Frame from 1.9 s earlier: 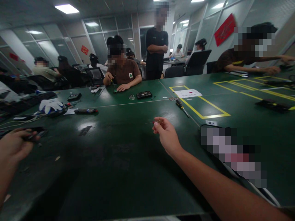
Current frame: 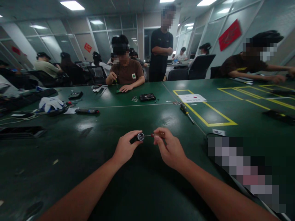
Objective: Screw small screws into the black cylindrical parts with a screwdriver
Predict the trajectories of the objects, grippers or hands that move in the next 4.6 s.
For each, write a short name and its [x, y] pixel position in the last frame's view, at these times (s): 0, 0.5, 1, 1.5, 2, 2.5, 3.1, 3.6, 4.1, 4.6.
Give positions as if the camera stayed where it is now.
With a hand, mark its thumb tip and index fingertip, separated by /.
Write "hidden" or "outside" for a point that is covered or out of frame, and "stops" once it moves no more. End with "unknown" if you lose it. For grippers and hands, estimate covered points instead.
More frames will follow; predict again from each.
right hand: [156, 136]/[154, 133] [158, 133]/[156, 132] [158, 134]/[154, 134] [159, 130]/[156, 133] [160, 128]/[157, 130] [164, 125]/[160, 127] [157, 132]/[153, 135] [157, 129]/[155, 130] [164, 124]/[161, 129] [158, 129]/[156, 129]

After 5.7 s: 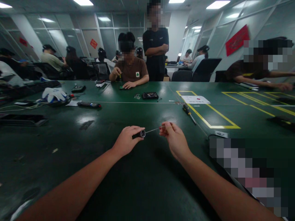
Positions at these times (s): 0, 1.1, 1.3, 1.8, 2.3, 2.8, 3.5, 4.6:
right hand: [165, 121]/[162, 125] [162, 123]/[159, 127] [166, 120]/[163, 127] [161, 124]/[158, 126] [159, 126]/[157, 127] [166, 120]/[164, 126] [158, 127]/[155, 131] [167, 120]/[164, 127]

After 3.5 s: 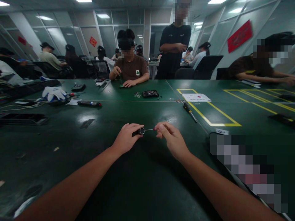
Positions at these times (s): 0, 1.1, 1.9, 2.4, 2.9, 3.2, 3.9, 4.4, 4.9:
small red-handled screwdriver: [155, 129] [161, 130] [156, 128] [157, 127] [159, 126] [157, 126] [159, 128] [158, 127] [157, 129]
black cylindrical part with silver rim: [140, 131] [142, 134] [141, 131] [142, 134] [142, 132] [141, 132] [144, 136] [142, 132] [141, 132]
left hand: [140, 134]/[144, 126] [142, 136]/[148, 129] [141, 135]/[145, 127] [141, 136]/[147, 129] [142, 135]/[146, 126] [141, 135]/[145, 126] [143, 138]/[149, 131] [142, 135]/[146, 126] [141, 135]/[145, 127]
right hand: [158, 124]/[155, 129] [167, 118]/[164, 125] [161, 122]/[158, 125] [162, 121]/[159, 124] [164, 120]/[161, 123] [160, 122]/[158, 123] [163, 120]/[161, 124] [163, 120]/[160, 123] [162, 121]/[158, 126]

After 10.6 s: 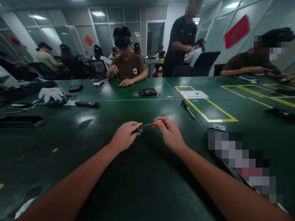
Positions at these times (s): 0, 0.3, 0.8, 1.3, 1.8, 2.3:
black cylindrical part with silver rim: [138, 130] [139, 132] [137, 129] [140, 139] [138, 136] [135, 134]
left hand: [138, 132]/[143, 123] [138, 133]/[144, 125] [139, 133]/[141, 125] [145, 142]/[145, 138] [151, 143]/[151, 140] [141, 134]/[139, 135]
right hand: [156, 120]/[154, 120] [159, 119]/[156, 121] [162, 116]/[160, 120] stops

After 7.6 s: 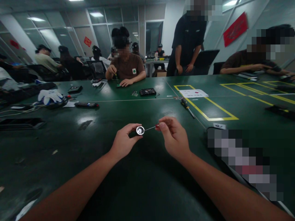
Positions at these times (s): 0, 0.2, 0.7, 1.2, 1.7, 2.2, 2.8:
small red-handled screwdriver: [156, 126] [154, 128] [153, 128] [151, 130] [152, 128] [152, 131] [153, 128]
right hand: [160, 122]/[158, 121] [158, 125]/[156, 124] [156, 128]/[155, 125] [155, 129]/[153, 127] [155, 128]/[154, 126] [155, 129]/[153, 127] [156, 127]/[154, 125]

